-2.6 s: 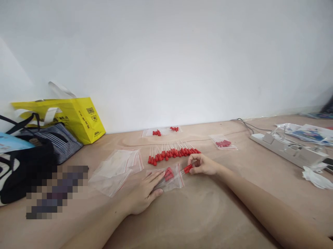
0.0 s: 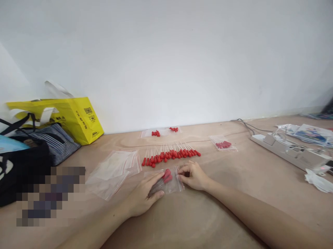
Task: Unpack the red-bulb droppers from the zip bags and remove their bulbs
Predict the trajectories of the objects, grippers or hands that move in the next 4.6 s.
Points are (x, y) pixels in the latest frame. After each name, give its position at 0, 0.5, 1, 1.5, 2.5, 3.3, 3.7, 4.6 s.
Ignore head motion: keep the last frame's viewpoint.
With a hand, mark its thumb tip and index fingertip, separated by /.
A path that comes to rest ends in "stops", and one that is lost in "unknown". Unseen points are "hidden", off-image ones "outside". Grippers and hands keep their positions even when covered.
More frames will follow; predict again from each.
bunch of red-bulb droppers: (165, 178) (165, 178) (165, 178) (168, 180) (168, 182) (195, 159) (175, 163) (150, 157)
left hand: (163, 193)/(167, 174) (166, 196)/(169, 175) (166, 196)/(168, 174) (166, 196)/(165, 173) (165, 196)/(164, 172) (164, 196)/(164, 174) (165, 166)/(170, 164) (157, 146)/(155, 148)
right hand: (178, 177)/(177, 179) (175, 182)/(169, 177) (172, 186)/(171, 176) (171, 186)/(173, 177) (172, 186)/(169, 179) (198, 159)/(195, 157) (177, 166)/(175, 160) (183, 173)/(181, 173)

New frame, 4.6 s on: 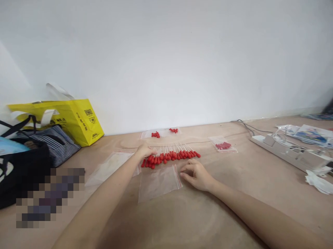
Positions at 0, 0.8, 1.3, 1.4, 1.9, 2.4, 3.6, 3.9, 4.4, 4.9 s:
clear zip bag: (160, 183) (160, 183) (162, 183) (163, 182) (150, 187) hidden (115, 168) stops
clear zip bag: (223, 145) (223, 145) (223, 145) (223, 145) (223, 145) (223, 143) (166, 188) (167, 188) (163, 191) (162, 194)
bunch of red-bulb droppers: (223, 146) (223, 146) (223, 146) (223, 146) (223, 146) hidden (169, 186) (170, 185) (169, 186) (168, 189)
left hand: (157, 147)/(155, 149) (153, 169)/(154, 159) (159, 200)/(165, 180) (160, 200)/(164, 180) (146, 170)/(150, 169) unknown
right hand: (183, 175)/(181, 174) (176, 193)/(172, 177) (179, 192)/(174, 186) (179, 190)/(176, 191) (180, 190)/(174, 188) (213, 147)/(216, 143) (178, 194)/(171, 183) (182, 181)/(179, 180) (183, 177)/(182, 181) (182, 179)/(183, 183)

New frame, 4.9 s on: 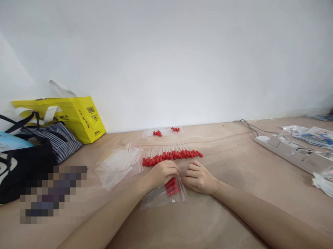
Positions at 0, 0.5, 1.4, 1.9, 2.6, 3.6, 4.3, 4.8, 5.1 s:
left hand: (178, 173)/(179, 178) (174, 174)/(177, 179) (175, 177)/(181, 178) (172, 174)/(175, 180) (174, 179)/(175, 182) (164, 200)/(166, 176) (166, 198)/(167, 176) (165, 199)/(168, 178) (163, 194)/(167, 177)
right hand: (184, 179)/(184, 183) (181, 182)/(181, 185) (182, 182)/(183, 186) (181, 181)/(183, 184) (178, 181)/(181, 187) (175, 179)/(169, 178) (177, 181)/(171, 186) (173, 194)/(174, 188) (175, 191)/(175, 178)

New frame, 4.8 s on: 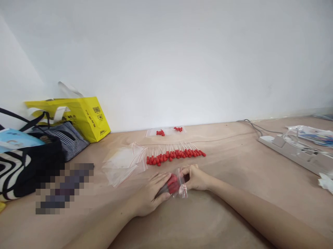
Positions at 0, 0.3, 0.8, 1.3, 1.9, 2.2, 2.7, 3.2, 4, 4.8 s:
clear zip bag: (172, 187) (172, 186) (171, 185) (171, 183) (173, 181) stops
bunch of red-bulb droppers: (172, 185) (172, 183) (173, 182) (173, 181) (185, 174) (193, 173) (199, 168) (205, 149) (193, 147) (189, 149)
left hand: (170, 196)/(172, 176) (167, 191)/(170, 174) (168, 192)/(174, 178) (167, 190)/(172, 174) (167, 190)/(172, 175) (163, 189)/(169, 176) stops
right hand: (177, 192)/(178, 186) (179, 189)/(178, 177) (178, 192)/(176, 177) (177, 188)/(177, 178) (189, 178)/(190, 175) (197, 178)/(196, 170) (200, 174)/(199, 170) (204, 154)/(205, 151) (193, 147)/(195, 146) (187, 146)/(189, 147)

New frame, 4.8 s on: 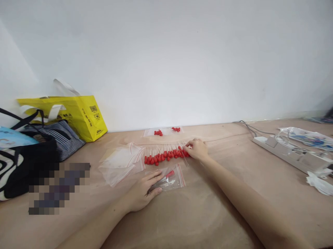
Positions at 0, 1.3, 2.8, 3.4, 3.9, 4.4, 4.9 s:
clear zip bag: (169, 179) (168, 179) (171, 182) (172, 180) (171, 181) (170, 181) (161, 175)
red-bulb dropper: (168, 176) (168, 176) (174, 179) (200, 144) (185, 150) hidden hidden
left hand: (161, 189)/(166, 174) (160, 189)/(166, 175) (163, 192)/(169, 179) (162, 191)/(168, 179) (162, 191)/(168, 179) (161, 190)/(166, 178) (149, 168)/(145, 169)
right hand: (184, 146)/(187, 147) (191, 137)/(189, 134) (178, 178)/(178, 178) (205, 145)/(204, 145) (184, 151)/(185, 151) (178, 171)/(184, 176) (179, 168)/(181, 169)

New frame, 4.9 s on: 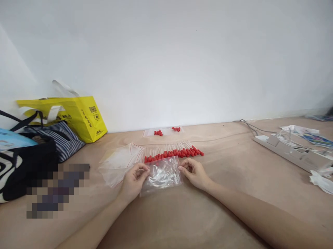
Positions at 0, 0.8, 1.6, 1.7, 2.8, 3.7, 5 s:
clear zip bag: (161, 175) (122, 159) (119, 161) stops
red dropper bulb: hidden (156, 163) (156, 163) (155, 163) (167, 171) (168, 174) (163, 174)
left hand: (149, 169)/(145, 169) (134, 169)/(134, 159) (158, 167)/(158, 161) (160, 163)/(159, 157) (165, 175)/(169, 171) (168, 173)/(172, 171) (161, 174)/(163, 174)
right hand: (180, 168)/(181, 170) (180, 172)/(180, 174) (181, 181)/(176, 170) (181, 180)/(176, 170) (176, 173)/(173, 170) (176, 174)/(175, 174) (182, 169)/(180, 169)

